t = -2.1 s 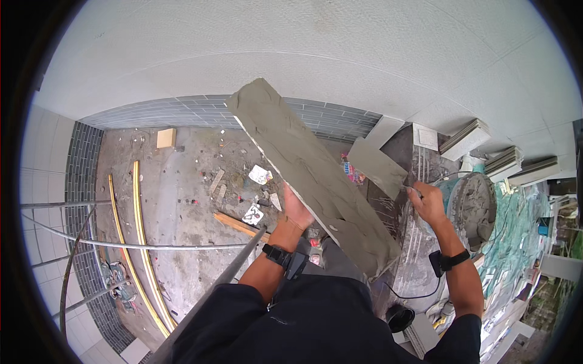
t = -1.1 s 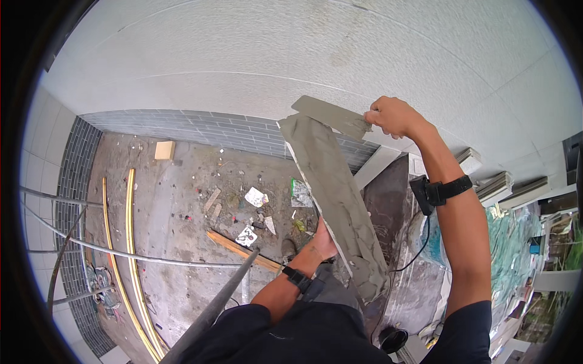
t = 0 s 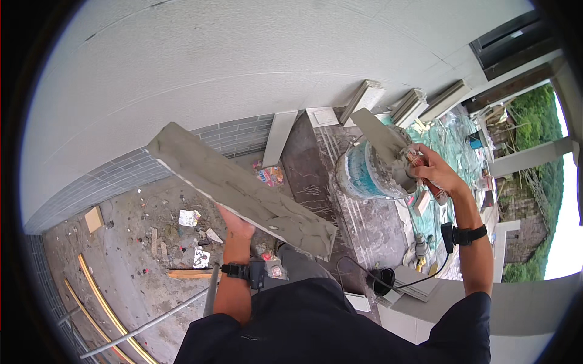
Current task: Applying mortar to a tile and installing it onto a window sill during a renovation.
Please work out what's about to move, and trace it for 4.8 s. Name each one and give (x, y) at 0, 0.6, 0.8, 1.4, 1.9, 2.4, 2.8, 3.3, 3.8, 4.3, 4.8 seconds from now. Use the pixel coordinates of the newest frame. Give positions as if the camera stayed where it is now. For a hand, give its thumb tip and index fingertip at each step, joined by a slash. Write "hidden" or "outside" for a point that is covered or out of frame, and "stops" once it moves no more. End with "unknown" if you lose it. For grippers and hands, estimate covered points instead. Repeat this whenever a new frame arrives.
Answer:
long white speckled tile: (239, 191) (186, 190) (168, 183) (51, 175) hidden hidden hidden hidden hidden hidden hidden
red-handled trowel: (394, 155) (406, 193) stops
left hand: (212, 191)/(237, 172) (126, 210)/(142, 164) (109, 214)/(120, 164) (42, 224)/(47, 130) unknown
right hand: (412, 173)/(406, 154) (373, 195)/(371, 179) (307, 196)/(289, 188) (250, 121)/(233, 120) (213, 96)/(204, 94) unknown

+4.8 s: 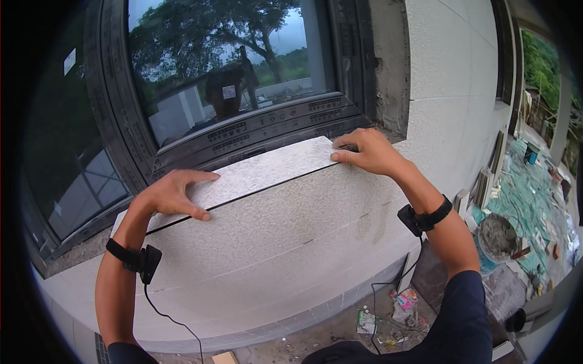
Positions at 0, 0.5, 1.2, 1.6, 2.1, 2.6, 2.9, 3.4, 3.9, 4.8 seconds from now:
long white speckled tile: (228, 179) (223, 183) (204, 195) (202, 197) (211, 195) (231, 187) (207, 195) (205, 196) (198, 196) (225, 186)
left hand: (208, 225)/(209, 179) (211, 227)/(211, 180) (171, 257)/(144, 230) (174, 255)/(149, 229) (141, 246)/(125, 224) (140, 248)/(125, 224) (146, 246)/(127, 225) (149, 244)/(129, 226) (150, 244)/(129, 227) (201, 227)/(181, 198)
right hand: (333, 156)/(338, 148) (334, 159)/(340, 153) (347, 173)/(339, 155) (356, 166)/(346, 152) (367, 131)/(370, 135) (352, 140)/(349, 122) (310, 177)/(312, 150) unknown

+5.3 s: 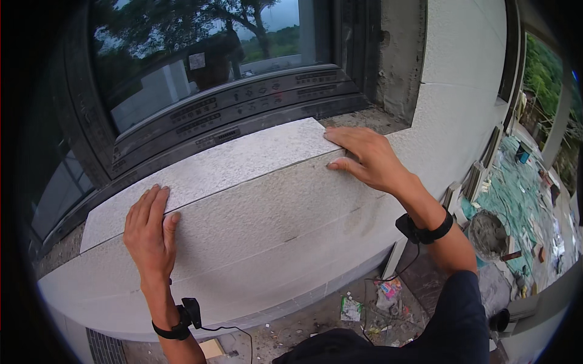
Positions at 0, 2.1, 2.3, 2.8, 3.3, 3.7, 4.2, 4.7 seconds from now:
long white speckled tile: (202, 173) (120, 220) (118, 221) (134, 207) (159, 195) (168, 196) (166, 198) (164, 197)
left hand: (178, 211)/(163, 192) (110, 251)/(97, 238) (110, 249)/(96, 235) (113, 244)/(98, 217) (126, 269)/(106, 212) (126, 275)/(105, 216) (126, 273)/(105, 216) (129, 272)/(109, 213)
right hand: (330, 167)/(330, 135) (136, 247)/(139, 197) (138, 245)/(137, 197) (239, 246)/(242, 180) (273, 214)/(275, 140) (283, 211)/(270, 143) (284, 212)/(276, 142) (292, 213)/(286, 139)

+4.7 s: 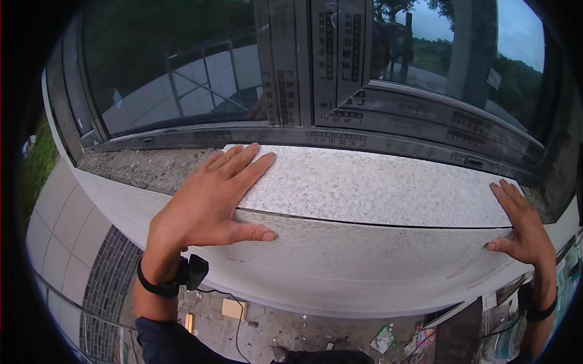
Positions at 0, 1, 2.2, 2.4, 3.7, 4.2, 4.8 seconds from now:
long white speckled tile: (383, 187) (389, 175) (388, 172) (407, 173) stops
left hand: (271, 253)/(266, 159) (205, 195)/(207, 168) (212, 200)/(209, 177) (215, 199)/(211, 184) (209, 232)/(189, 213) (228, 247)/(201, 221) (229, 247)/(202, 222)
right hand: (484, 260)/(498, 189) (516, 242)/(525, 204) (495, 255)/(511, 176) (311, 255)/(307, 160) (262, 257)/(244, 184) (267, 261)/(250, 231) (268, 261)/(249, 231)

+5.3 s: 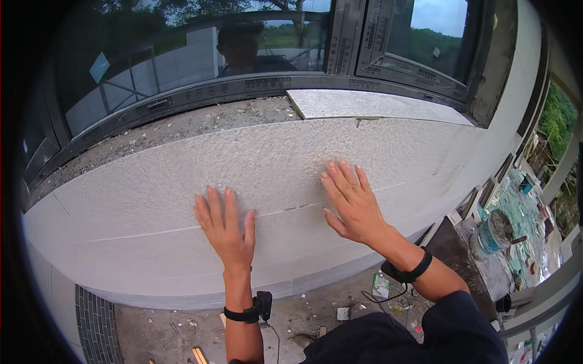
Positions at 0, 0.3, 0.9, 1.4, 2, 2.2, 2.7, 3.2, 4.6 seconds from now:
left hand: (250, 210)/(230, 188) (284, 164)/(286, 132) (223, 131)/(213, 128) (229, 130)/(222, 132) (269, 149)/(246, 124) (294, 155)/(262, 122) (300, 156)/(275, 122) (299, 153)/(291, 121) (250, 144)/(243, 123)
right hand: (330, 212)/(324, 176) (417, 190)/(425, 163) (468, 130)/(466, 124) (466, 130)/(464, 125) (462, 137)/(467, 125) (455, 139)/(461, 125) (426, 142)/(433, 123) (350, 150)/(356, 122) (478, 137)/(474, 117)

